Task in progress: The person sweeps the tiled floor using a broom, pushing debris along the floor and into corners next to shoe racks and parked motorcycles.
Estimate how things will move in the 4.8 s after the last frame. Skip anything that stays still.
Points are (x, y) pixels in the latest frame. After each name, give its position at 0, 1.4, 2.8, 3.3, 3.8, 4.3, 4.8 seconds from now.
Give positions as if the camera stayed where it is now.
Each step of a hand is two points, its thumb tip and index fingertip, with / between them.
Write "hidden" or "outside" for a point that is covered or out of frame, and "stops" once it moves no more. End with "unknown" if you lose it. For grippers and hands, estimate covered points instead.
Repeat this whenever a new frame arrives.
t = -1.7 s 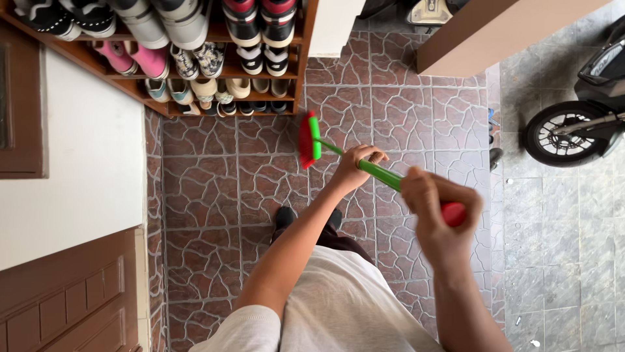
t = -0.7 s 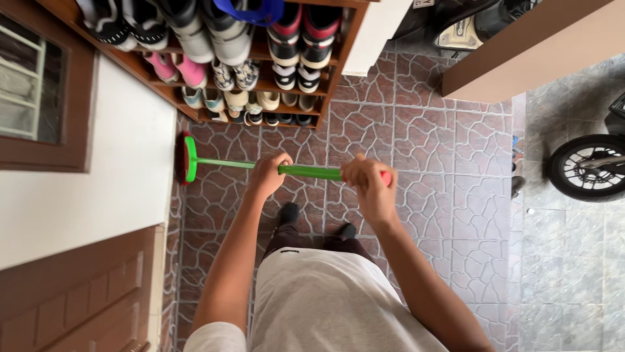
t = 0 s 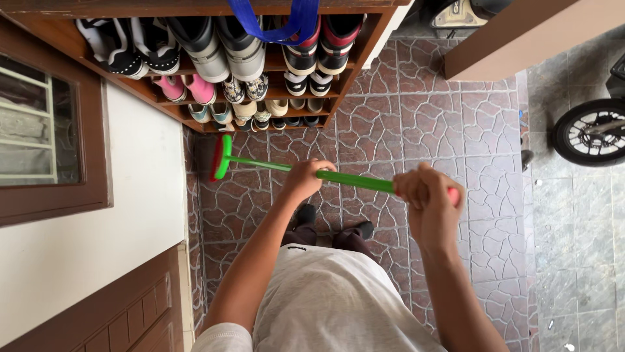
green broom with red bristles: (320, 175) (405, 204) (414, 195) (372, 200) (384, 211) (489, 213) (403, 228)
left hand: (324, 171)/(334, 171) (410, 193)/(415, 192) (424, 187)/(430, 188) (373, 187)/(377, 185) (372, 198)/(375, 194) (478, 195)/(483, 192) (406, 213)/(395, 221)
right hand: (427, 168)/(429, 204) (612, 240)/(602, 293) (487, 239)/(470, 249) (525, 192)/(507, 222) (478, 205)/(475, 227) (581, 252)/(574, 275) (545, 217)/(548, 246)

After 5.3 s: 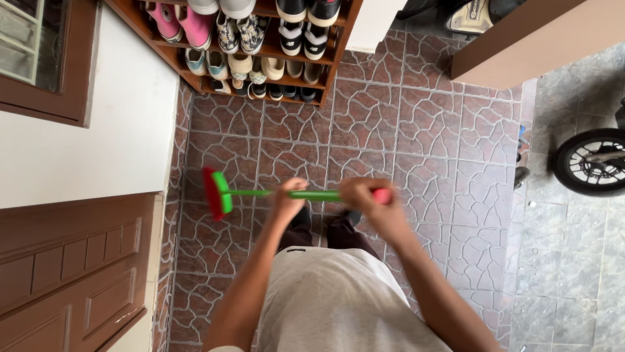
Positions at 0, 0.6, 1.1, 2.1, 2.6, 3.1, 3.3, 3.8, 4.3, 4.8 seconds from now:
green broom with red bristles: (295, 195) (382, 191) (289, 174) (417, 182) (303, 145) (293, 130) (312, 130) (338, 134) (291, 136) (378, 134)
left hand: (302, 185)/(305, 187) (403, 182)/(398, 187) (294, 173)/(297, 173) (425, 189)/(429, 185) (309, 140)/(307, 140) (306, 133)/(311, 134) (331, 135)/(335, 142) (361, 147)/(366, 149) (304, 140)/(300, 142) (392, 142)/(391, 138)
right hand: (354, 187)/(348, 201) (492, 237)/(477, 259) (384, 167)/(371, 176) (596, 238)/(586, 283) (397, 135)/(397, 161) (358, 135)/(350, 156) (377, 134)/(365, 160) (417, 160)/(396, 187) (402, 108)/(378, 130) (485, 120)/(480, 164)

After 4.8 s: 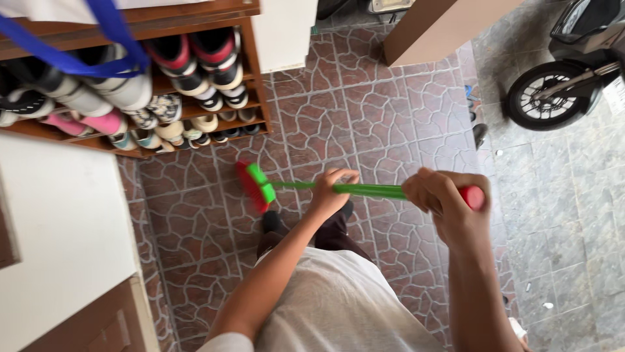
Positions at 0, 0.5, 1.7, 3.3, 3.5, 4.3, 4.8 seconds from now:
green broom with red bristles: (339, 188) (395, 126) (399, 65) outside (515, 0) outside (483, 33)
left hand: (356, 178)/(355, 174) (397, 116)/(388, 119) (397, 71)/(386, 82) (464, 2)/(445, 24) (496, 35)/(474, 56) (467, 20)/(454, 25) (463, 55)/(456, 64)
right hand: (429, 172)/(439, 214) (410, 191)/(430, 200) (429, 102)/(457, 103) outside outside (551, 5)/(560, 15) outside

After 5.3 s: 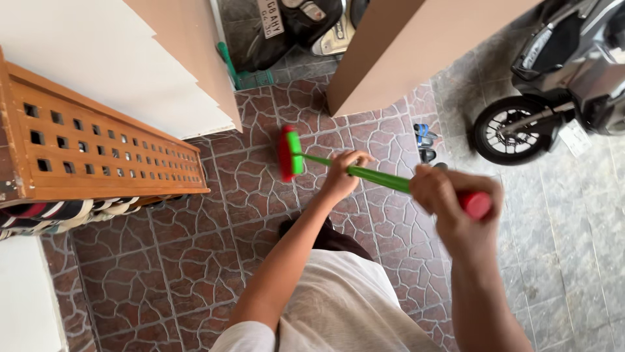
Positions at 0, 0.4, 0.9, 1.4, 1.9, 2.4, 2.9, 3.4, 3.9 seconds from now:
green broom with red bristles: (353, 171) (365, 197) (296, 210) (405, 188) (510, 181) (481, 167) (526, 148) (431, 142) (336, 126)
left hand: (365, 161)/(368, 164) (386, 189)/(383, 191) (312, 198)/(306, 205) (411, 178)/(410, 176) (489, 180)/(485, 179) (463, 164)/(462, 163) (512, 152)/(497, 156) (425, 140)/(408, 158) (346, 116)/(339, 136)
right hand: (423, 173)/(414, 196) (488, 252)/(484, 284) (390, 171)/(395, 203) (502, 197)/(492, 225) outside outside (597, 166)/(595, 195) (599, 111)/(589, 140) (382, 126)/(381, 143)

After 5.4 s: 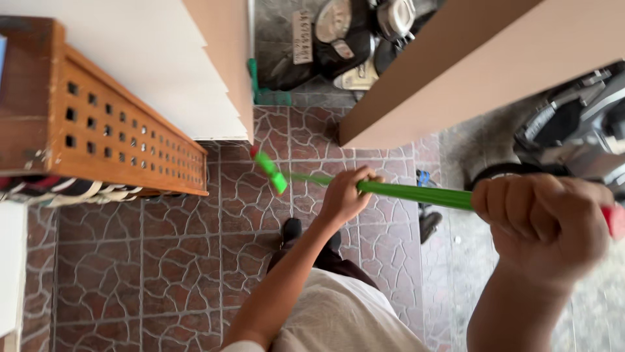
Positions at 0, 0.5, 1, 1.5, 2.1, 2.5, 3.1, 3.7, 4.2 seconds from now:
green broom with red bristles: (363, 186) (318, 209) (331, 169) (334, 133) (301, 121) (302, 96) (341, 117) (354, 110) (320, 158)
left hand: (381, 179)/(372, 184) (318, 191)/(319, 193) (333, 152)/(333, 150) (349, 129)/(348, 136) (319, 118)/(320, 125) (320, 94)/(320, 106) (359, 119)/(357, 127) (369, 126)/(369, 126) (333, 158)/(326, 165)
right hand: (544, 195)/(542, 233) (389, 160)/(397, 182) (357, 225)/(364, 231) (436, 105)/(449, 128) (316, 137)/(330, 144) (324, 130)/(352, 137) (378, 118)/(392, 130) (480, 93)/(465, 135) (413, 129)/(405, 146)

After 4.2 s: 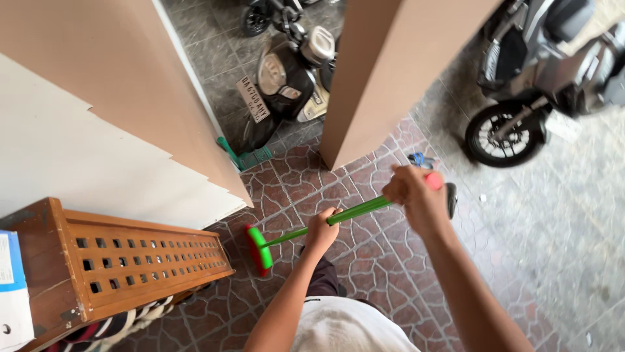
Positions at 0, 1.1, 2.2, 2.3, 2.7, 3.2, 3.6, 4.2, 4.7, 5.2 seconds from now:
green broom with red bristles: (332, 220) outside outside outside outside (308, 335) (330, 312) (361, 303) outside outside
left hand: (340, 208)/(337, 217) (309, 318)/(303, 315) (261, 349)/(264, 347) (267, 347)/(269, 345) (277, 339)/(280, 339) (301, 278)/(306, 271) (321, 264)/(321, 262) (343, 255)/(345, 252) (331, 328)/(324, 327) outside
right hand: (402, 165)/(405, 184) (341, 310)/(376, 349) outside outside (287, 326)/(317, 341) outside (362, 268)/(410, 268) (412, 308)/(430, 296) outside/(417, 337) outside

